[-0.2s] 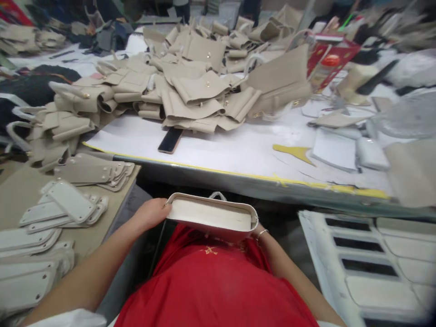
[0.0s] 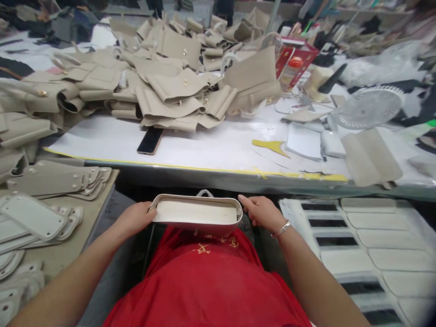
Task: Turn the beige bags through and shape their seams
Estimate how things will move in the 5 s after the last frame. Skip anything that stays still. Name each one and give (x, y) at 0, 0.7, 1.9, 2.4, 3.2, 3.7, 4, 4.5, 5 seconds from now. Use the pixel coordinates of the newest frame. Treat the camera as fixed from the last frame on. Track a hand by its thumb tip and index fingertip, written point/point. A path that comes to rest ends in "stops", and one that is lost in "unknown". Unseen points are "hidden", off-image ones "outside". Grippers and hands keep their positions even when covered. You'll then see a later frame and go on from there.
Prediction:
left hand: (155, 209)/(153, 215) (154, 202)/(150, 212) (157, 207)/(151, 212) (158, 204)/(151, 212) (217, 236)/(224, 221) (216, 244)/(224, 222) (216, 245)/(224, 221) (207, 241)/(216, 211) (158, 205)/(150, 210)
right hand: (238, 201)/(243, 215) (236, 216)/(241, 226) (235, 217)/(241, 229) (234, 216)/(240, 228) (236, 216)/(240, 225) (235, 212)/(234, 223) (234, 214)/(237, 222) (226, 216)/(235, 223) (224, 216)/(233, 222)

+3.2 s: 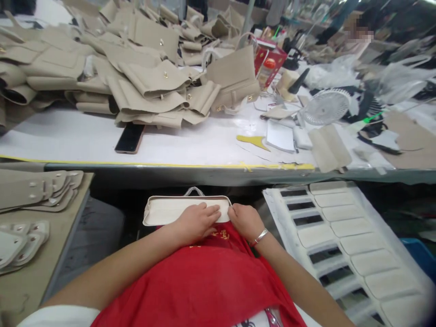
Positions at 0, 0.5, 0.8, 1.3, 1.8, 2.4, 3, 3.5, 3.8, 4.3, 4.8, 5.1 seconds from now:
beige bag with oblong base panel: (186, 210) (186, 210) (186, 209) (187, 208) (188, 210) (189, 210) (197, 217) (196, 215) (189, 214) stops
left hand: (215, 229)/(220, 214) (215, 236)/(220, 215) (215, 237)/(220, 214) (208, 235)/(214, 204) (149, 206)/(141, 213) (172, 199)/(174, 181) (204, 203)/(209, 203) (199, 204)/(206, 204) (181, 203)/(188, 205) (150, 204)/(160, 203) (167, 213)/(172, 207) (191, 232)/(193, 229)
right hand: (231, 208)/(234, 216) (230, 203)/(230, 214) (229, 206)/(232, 213) (222, 208)/(230, 214) (220, 209)/(229, 213) (225, 205)/(224, 194) (222, 204)/(217, 203) (213, 202)/(217, 199) (196, 202)/(201, 197) (161, 202)/(166, 197) (205, 201)/(209, 201) (220, 230)/(218, 227)

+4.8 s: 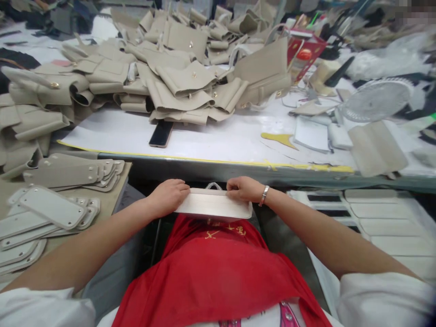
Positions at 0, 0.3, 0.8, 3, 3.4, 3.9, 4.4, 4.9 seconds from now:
left hand: (194, 202)/(198, 197) (216, 222)/(217, 220) (216, 220)/(219, 215) (201, 206)/(197, 208) (196, 206)/(194, 206) (181, 204)/(181, 205) (177, 205)/(182, 206) (217, 219)/(223, 196)
right hand: (230, 195)/(233, 195) (244, 224)/(241, 221) (244, 223)/(242, 224) (210, 208)/(203, 217) (203, 209)/(195, 217) (185, 213)/(183, 215) (176, 216)/(174, 222) (275, 172)/(266, 177)

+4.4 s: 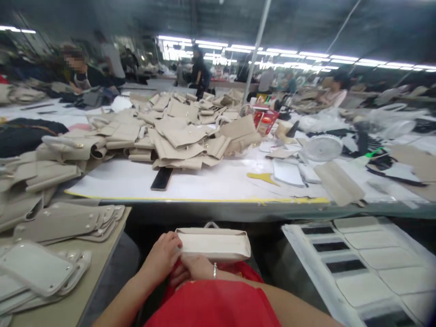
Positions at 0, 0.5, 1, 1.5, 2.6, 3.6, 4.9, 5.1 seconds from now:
beige bag with oblong base panel: (212, 244) (209, 245) (213, 242) (213, 242) (209, 243) (214, 250) (215, 258) (214, 256)
yellow forked scraper tool: (263, 177) (263, 177) (260, 176) (257, 176) (228, 194) (244, 243) (246, 252) (244, 249)
left hand: (175, 250)/(179, 251) (214, 262)/(217, 235) (219, 248)/(225, 229) (232, 250)/(232, 230) (242, 263)/(230, 229) (242, 218)/(243, 240) (241, 237)/(235, 246) (237, 235)/(232, 242)
right hand: (173, 262)/(171, 270) (258, 208)/(252, 213) (248, 176)/(251, 175) (255, 174)/(259, 171) (237, 203)/(229, 193) (245, 228)/(249, 237) (241, 236)/(245, 240) (238, 233)/(242, 237)

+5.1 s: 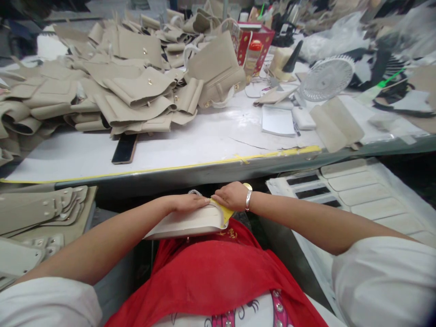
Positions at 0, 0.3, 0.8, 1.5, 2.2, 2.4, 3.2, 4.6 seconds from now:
beige bag with oblong base panel: (187, 223) (185, 220) (184, 215) (183, 215) (181, 214) stops
yellow forked scraper tool: (227, 209) (217, 206) (244, 178) (242, 229) (235, 227) (234, 226) (223, 231) (245, 192)
left hand: (210, 200)/(209, 206) (202, 200)/(203, 199) (207, 234)/(204, 197) (220, 222)/(219, 198) (211, 213)/(219, 195) (212, 214)/(219, 196) (208, 219)/(217, 199) (221, 221)/(216, 196)
right hand: (212, 198)/(219, 200) (199, 196)/(207, 196) (235, 168)/(244, 175) (237, 229)/(232, 224) (228, 222)/(226, 219) (227, 221)/(225, 220) (219, 222)/(219, 227) (232, 188)/(232, 191)

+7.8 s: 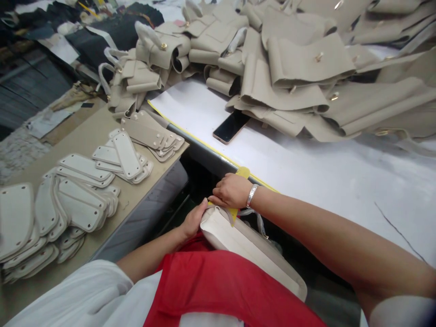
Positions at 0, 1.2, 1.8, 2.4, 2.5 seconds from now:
beige bag with oblong base panel: (251, 252) (241, 254) (233, 228) (247, 256) (246, 258)
yellow forked scraper tool: (234, 207) (240, 234) (241, 255) (204, 260) (202, 259)
left hand: (205, 200)/(214, 208) (207, 201)/(218, 206) (210, 193)/(225, 200) (196, 190)/(222, 202) (195, 191)/(221, 202)
right hand: (209, 200)/(220, 197) (225, 212)/(239, 220) (242, 255)/(238, 254) (204, 254)/(206, 265) (203, 249)/(203, 259)

